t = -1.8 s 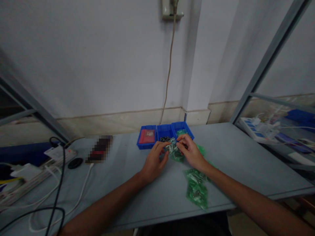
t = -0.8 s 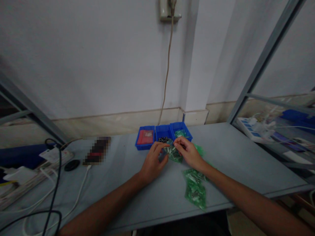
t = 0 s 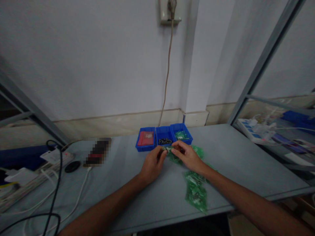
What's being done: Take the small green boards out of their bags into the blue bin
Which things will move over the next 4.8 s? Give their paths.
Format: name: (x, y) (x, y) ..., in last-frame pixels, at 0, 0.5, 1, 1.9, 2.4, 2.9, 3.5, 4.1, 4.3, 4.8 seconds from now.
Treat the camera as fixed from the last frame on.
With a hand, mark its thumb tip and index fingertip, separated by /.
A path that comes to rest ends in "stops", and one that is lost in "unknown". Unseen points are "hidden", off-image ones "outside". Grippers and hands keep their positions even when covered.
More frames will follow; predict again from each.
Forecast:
left hand: (166, 152)/(166, 156) (167, 153)/(169, 153) (170, 157)/(173, 158) (164, 154)/(169, 147) (165, 155)/(168, 146) (166, 151)/(166, 152) (165, 151)/(163, 157) (167, 151)/(165, 157) (167, 152)/(167, 147) (167, 156)/(171, 149)
right hand: (172, 150)/(172, 148) (175, 145)/(177, 144) (175, 146)/(176, 144) (175, 144)/(177, 153) (174, 146)/(179, 156) (175, 145)/(174, 154) (174, 147)/(171, 148) (173, 149)/(173, 149) stops

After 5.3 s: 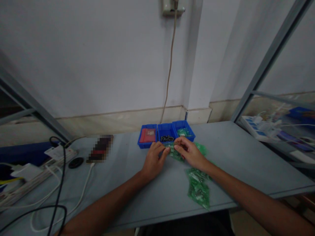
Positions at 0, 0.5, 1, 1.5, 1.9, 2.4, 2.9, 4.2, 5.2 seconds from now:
left hand: (169, 148)/(167, 155) (172, 153)/(171, 153) (174, 156)/(175, 156) (173, 154)/(174, 153) (172, 154)/(174, 153) (170, 151)/(174, 146) (169, 150)/(171, 146) (168, 148)/(165, 156) (168, 148)/(165, 156)
right hand: (175, 145)/(175, 145) (176, 145)/(176, 142) (176, 144)/(177, 142) (175, 145)/(176, 144) (175, 145)/(176, 145) (179, 140)/(177, 147) (176, 143)/(178, 151) (176, 144)/(177, 144) (175, 146)/(177, 146)

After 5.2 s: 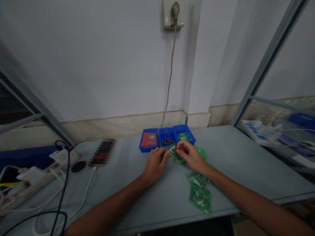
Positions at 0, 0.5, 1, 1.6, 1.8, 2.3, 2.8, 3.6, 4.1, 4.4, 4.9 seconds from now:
small green board in green bag: (173, 150) (173, 150) (172, 150) (171, 150) (172, 148) (173, 150) (173, 145) (174, 155) (181, 140) (183, 136) (183, 136)
small green board in green bag: (179, 160) (179, 160) (179, 160) (179, 160) (179, 160) (179, 160) (179, 160) (179, 160) (179, 160) (179, 159) (173, 160)
left hand: (169, 152)/(166, 160) (169, 152)/(166, 160) (169, 152)/(167, 158) (166, 152)/(170, 145) (169, 152)/(170, 153) (170, 154)/(174, 157) (168, 155)/(174, 150) (170, 152)/(168, 163) (172, 154)/(174, 156) (178, 165)/(182, 159) (175, 161)/(174, 160)
right hand: (176, 150)/(178, 150) (176, 150)/(178, 151) (176, 149)/(175, 151) (177, 148)/(176, 148) (179, 145)/(176, 149) (177, 147)/(178, 147) (178, 146)/(177, 149) (176, 150)/(174, 149) (186, 138)/(186, 140) (186, 140)/(187, 133) (179, 147)/(177, 148)

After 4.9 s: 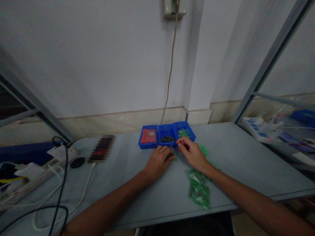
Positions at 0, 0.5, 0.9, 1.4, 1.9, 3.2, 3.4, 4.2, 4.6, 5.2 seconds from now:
small green board in green bag: (172, 157) (172, 157) (170, 156) (170, 153) (172, 150) (172, 147) (171, 148) (170, 147) (171, 148) (168, 146)
left hand: (174, 158)/(174, 157) (175, 160)/(173, 157) (168, 151)/(169, 155) (163, 147)/(168, 144) (170, 151)/(169, 153) (168, 152)/(171, 143) (168, 149)/(169, 150) (165, 150)/(171, 145) (170, 152)/(165, 137) (165, 145)/(164, 154)
right hand: (179, 144)/(177, 145) (177, 146)/(176, 150) (173, 151)/(175, 153) (173, 151)/(175, 152) (177, 143)/(176, 145) (174, 148)/(181, 153) (177, 144)/(176, 152) (175, 148)/(175, 144) (175, 147)/(176, 146) (176, 146)/(173, 147)

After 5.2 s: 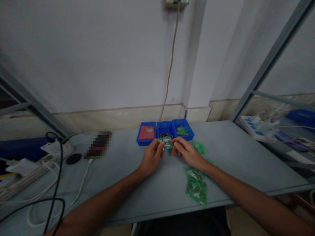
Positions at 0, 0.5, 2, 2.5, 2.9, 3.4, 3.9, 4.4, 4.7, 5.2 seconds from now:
small green board in green bag: (166, 143) (169, 145) (169, 145) (170, 148) (172, 145) stops
left hand: (164, 143)/(162, 151) (168, 144)/(163, 151) (168, 145)/(165, 152) (165, 143)/(166, 154) (168, 149)/(170, 140) (164, 145)/(165, 147) (163, 144)/(166, 144) (168, 149)/(169, 148) (165, 145)/(165, 150) (166, 145)/(168, 151)
right hand: (174, 143)/(171, 144) (172, 151)/(170, 140) (173, 148)/(169, 145) (173, 150)/(170, 147) (174, 142)/(174, 136) (175, 145)/(173, 135) (175, 144)/(174, 147) (175, 141)/(178, 150) (175, 148)/(171, 140) (176, 143)/(174, 145)

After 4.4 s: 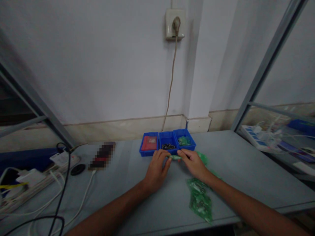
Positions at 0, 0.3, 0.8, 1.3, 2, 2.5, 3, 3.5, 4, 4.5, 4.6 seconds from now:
left hand: (170, 159)/(172, 158) (168, 155)/(168, 161) (168, 155)/(171, 161) (172, 162)/(174, 160) (170, 155)/(170, 159) (168, 159)/(170, 149) (169, 157)/(168, 163) (166, 155)/(168, 161) (170, 163)/(173, 153) (172, 161)/(174, 158) (171, 159)/(171, 159)
right hand: (177, 151)/(180, 161) (177, 158)/(173, 150) (179, 153)/(176, 155) (177, 152)/(177, 153) (175, 158)/(171, 152) (178, 151)/(180, 158) (178, 156)/(175, 148) (175, 159)/(176, 160) (176, 155)/(179, 160) (176, 153)/(178, 165) (178, 152)/(178, 161)

